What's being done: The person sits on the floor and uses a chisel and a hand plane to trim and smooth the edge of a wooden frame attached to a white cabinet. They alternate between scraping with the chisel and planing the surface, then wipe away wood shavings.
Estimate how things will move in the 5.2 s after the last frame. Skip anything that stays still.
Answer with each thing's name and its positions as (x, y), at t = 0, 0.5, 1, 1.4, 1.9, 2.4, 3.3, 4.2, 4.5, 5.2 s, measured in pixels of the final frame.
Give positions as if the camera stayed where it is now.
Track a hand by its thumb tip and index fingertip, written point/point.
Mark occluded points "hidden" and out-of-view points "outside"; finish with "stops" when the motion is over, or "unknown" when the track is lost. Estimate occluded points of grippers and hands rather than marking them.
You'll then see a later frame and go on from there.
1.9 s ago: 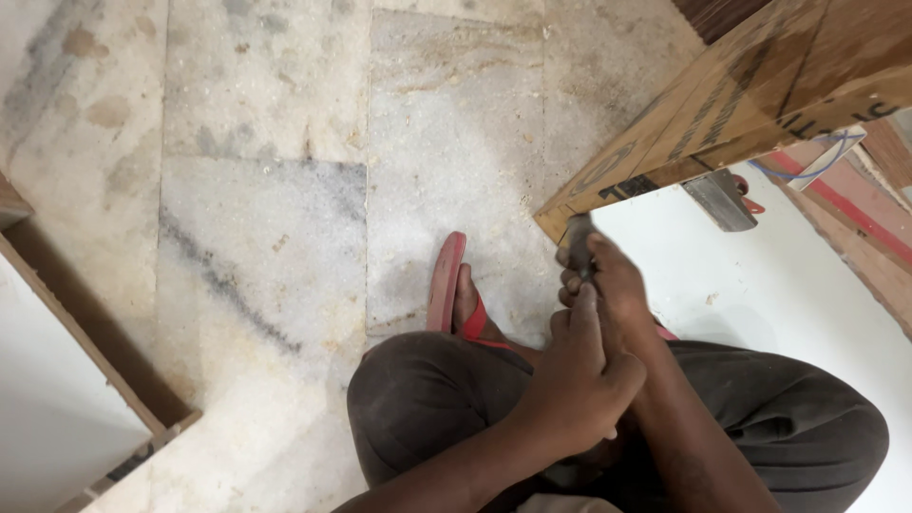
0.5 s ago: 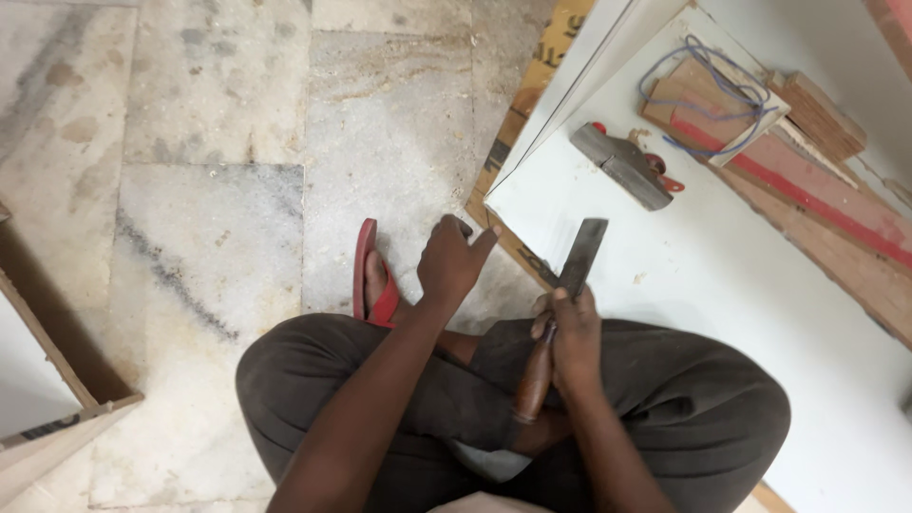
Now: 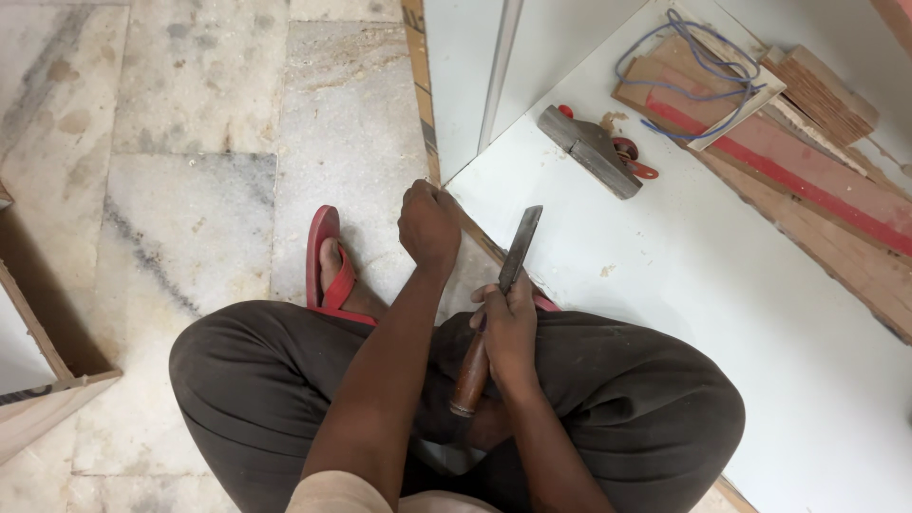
wooden-handled chisel: (494, 311) (496, 308) (470, 310) (409, 302) (387, 285) (358, 279) (355, 285) (653, 251) (657, 242) (657, 242)
metal hand plane with red knob: (593, 151) (593, 151) (593, 151) (593, 151) (593, 151) (593, 151) (593, 151) (593, 151) (593, 151) (682, 121)
left hand: (445, 190)/(440, 196) (417, 221)/(417, 239) (467, 323)/(459, 300) (428, 339)/(409, 276) (407, 353)/(415, 283) (373, 348)/(393, 277) (369, 350)/(394, 279) (506, 285)/(510, 261) (489, 254)/(494, 238) (630, 181)/(620, 178)
right hand: (491, 289)/(493, 261) (498, 276)/(496, 257) (475, 280)/(482, 245) (426, 253)/(453, 212) (426, 241)/(441, 200) (410, 237)/(426, 194) (407, 239)/(429, 199) (633, 244)/(626, 234) (631, 199)/(647, 184) (700, 101)/(682, 116)

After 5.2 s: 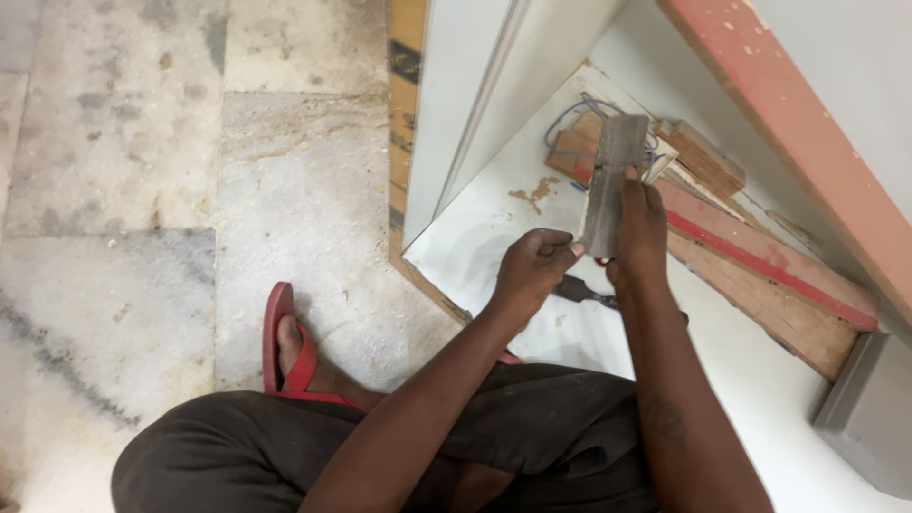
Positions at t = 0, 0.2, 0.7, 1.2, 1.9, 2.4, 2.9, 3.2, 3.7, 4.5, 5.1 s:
metal hand plane with red knob: (614, 188) (621, 194) (588, 200) (595, 200) (556, 201) (426, 229) (419, 232) (425, 232) (431, 234) (493, 101) (415, 240)
left hand: (579, 247)/(567, 242) (589, 239)/(583, 244) (547, 135)/(543, 123) (536, 121)/(532, 103) (511, 283)/(503, 232) (429, 264)/(356, 202) (420, 241)/(369, 187) (413, 234)/(371, 175) (416, 237)/(367, 173) (467, 121)/outside (411, 248)/(360, 185)
right hand: (630, 175)/(615, 185) (643, 184)/(620, 189) (624, 182)/(597, 189) (631, 185)/(596, 193) (569, 207)/(575, 199) (411, 255)/(438, 216) (412, 254)/(427, 216) (417, 249)/(436, 211) (418, 237)/(437, 211) (449, 141)/(497, 104) (402, 262)/(433, 221)

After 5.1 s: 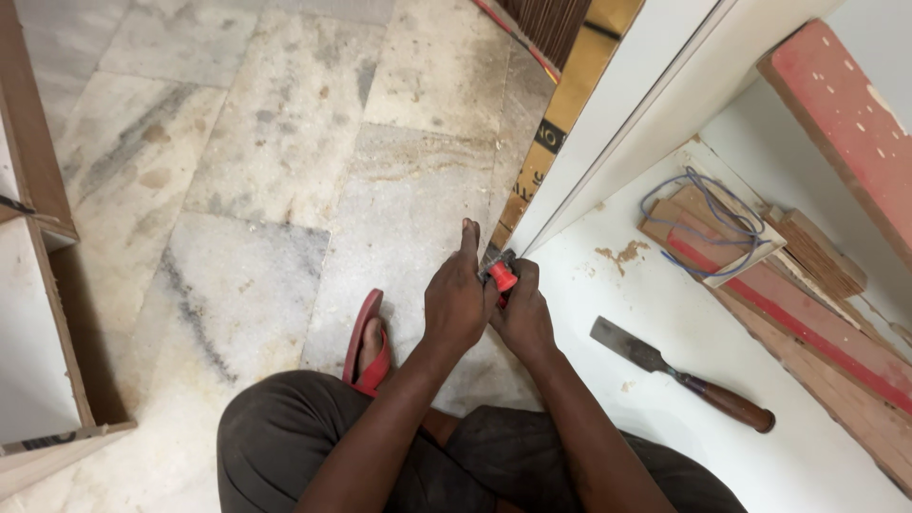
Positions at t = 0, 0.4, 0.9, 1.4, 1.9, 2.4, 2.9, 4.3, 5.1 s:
metal hand plane with red knob: (499, 276) (588, 165) (564, 288) (546, 290) (513, 257) (495, 269) (512, 263) (524, 258) (496, 337)
left hand: (495, 282)/(463, 220) (585, 171)/(496, 53) (506, 324)/(522, 308) (482, 297)/(524, 301) (483, 283)/(520, 281) (464, 280)/(497, 270) (474, 280)/(514, 271) (473, 284)/(508, 282) (484, 359)/(483, 335)
right hand: (483, 293)/(519, 262) (546, 193)/(604, 168) (587, 295)/(574, 280) (550, 328)/(626, 265) (495, 259)/(556, 220) (479, 264)/(520, 245) (486, 266)/(535, 240) (488, 267)/(538, 248) (484, 398)/(474, 371)

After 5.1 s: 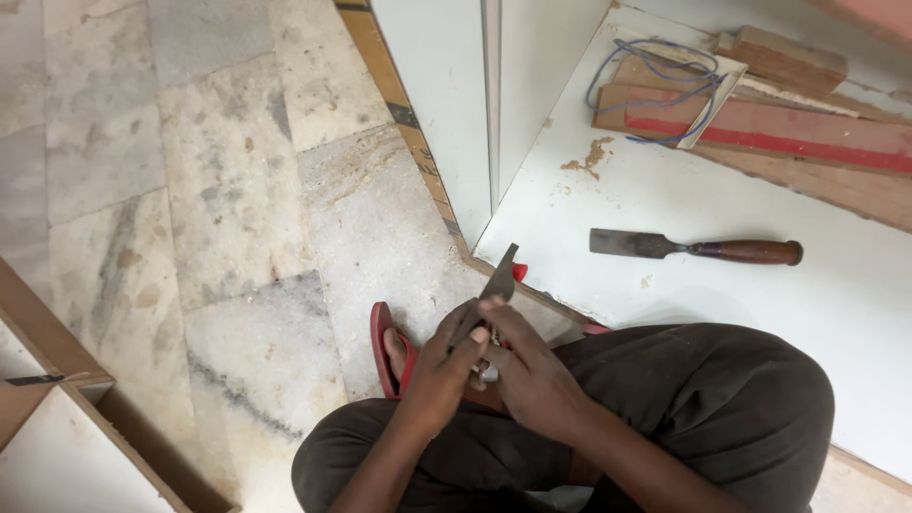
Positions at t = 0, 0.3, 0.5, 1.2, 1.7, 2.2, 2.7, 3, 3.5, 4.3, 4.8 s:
metal hand plane with red knob: (489, 302) (477, 276) (471, 274) (448, 275) (459, 280) (460, 284) (461, 283) (462, 282) (486, 286) (554, 281) (566, 301)
left hand: (482, 328)/(478, 304) (474, 319)/(467, 303) (463, 308)/(447, 290) (438, 321)/(412, 315) (438, 324)/(426, 321) (436, 317)/(425, 316) (435, 319)/(424, 315) (433, 316)/(422, 313) (482, 353)/(454, 314) (478, 314)/(477, 309) (547, 308)/(541, 318)
right hand: (502, 360)/(481, 341) (526, 304)/(517, 279) (494, 251)/(490, 239) (467, 246)/(477, 215) (487, 245)/(484, 251) (488, 249)/(480, 245) (489, 245)/(482, 253) (494, 246)/(485, 255) (501, 267)/(518, 234) (564, 314)/(552, 252) (577, 327)/(555, 284)

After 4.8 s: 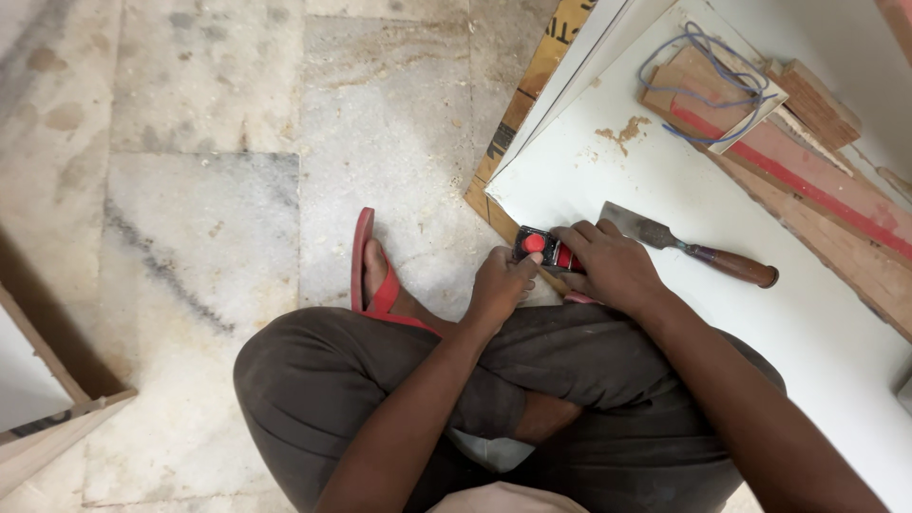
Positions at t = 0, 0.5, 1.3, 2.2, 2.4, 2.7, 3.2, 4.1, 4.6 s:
metal hand plane with red knob: (560, 254) (551, 251) (541, 240) (534, 220) (557, 252) (530, 221) (530, 217) (538, 220) (574, 215)
left hand: (539, 256)/(525, 264) (520, 254)/(514, 263) (512, 243)/(509, 257) (501, 228)/(499, 240) (530, 261)/(524, 273) (499, 225)/(497, 242) (498, 223)/(496, 236) (507, 223)/(503, 235) (501, 216)/(497, 219)
right hand: (565, 281)/(558, 234) (557, 280)/(546, 230) (554, 264)/(534, 217) (543, 248)/(531, 200) (573, 280)/(550, 232) (541, 248)/(529, 205) (540, 248)/(527, 199) (546, 249)/(536, 204) (564, 236)/(576, 197)

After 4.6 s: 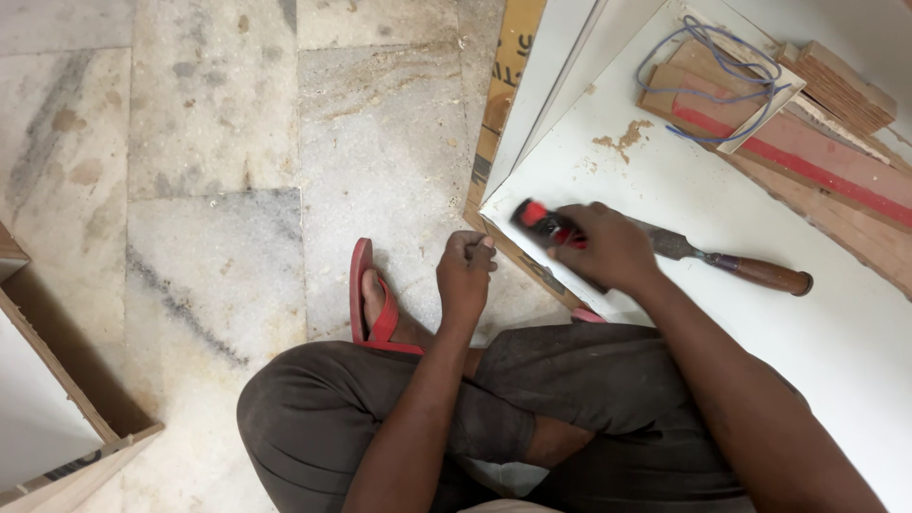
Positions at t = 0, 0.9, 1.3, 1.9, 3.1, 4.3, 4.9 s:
wooden-handled chisel: (708, 258) (711, 265) (761, 272) (609, 288) (524, 306) stops
metal hand plane with red knob: (560, 232) (588, 209) stops
left hand: (488, 240)/(486, 242) (580, 266)/(568, 260) (523, 278)/(512, 278) (494, 224)/(484, 224) (516, 273)/(497, 250) (520, 287)/(492, 249) (496, 290)/(496, 253)
right hand: (552, 254)/(563, 214) (629, 219)/(641, 204) (737, 271)/(754, 250) (619, 243)/(595, 245) (507, 281)/(502, 249) (514, 249)/(501, 246) (511, 248)/(500, 249)

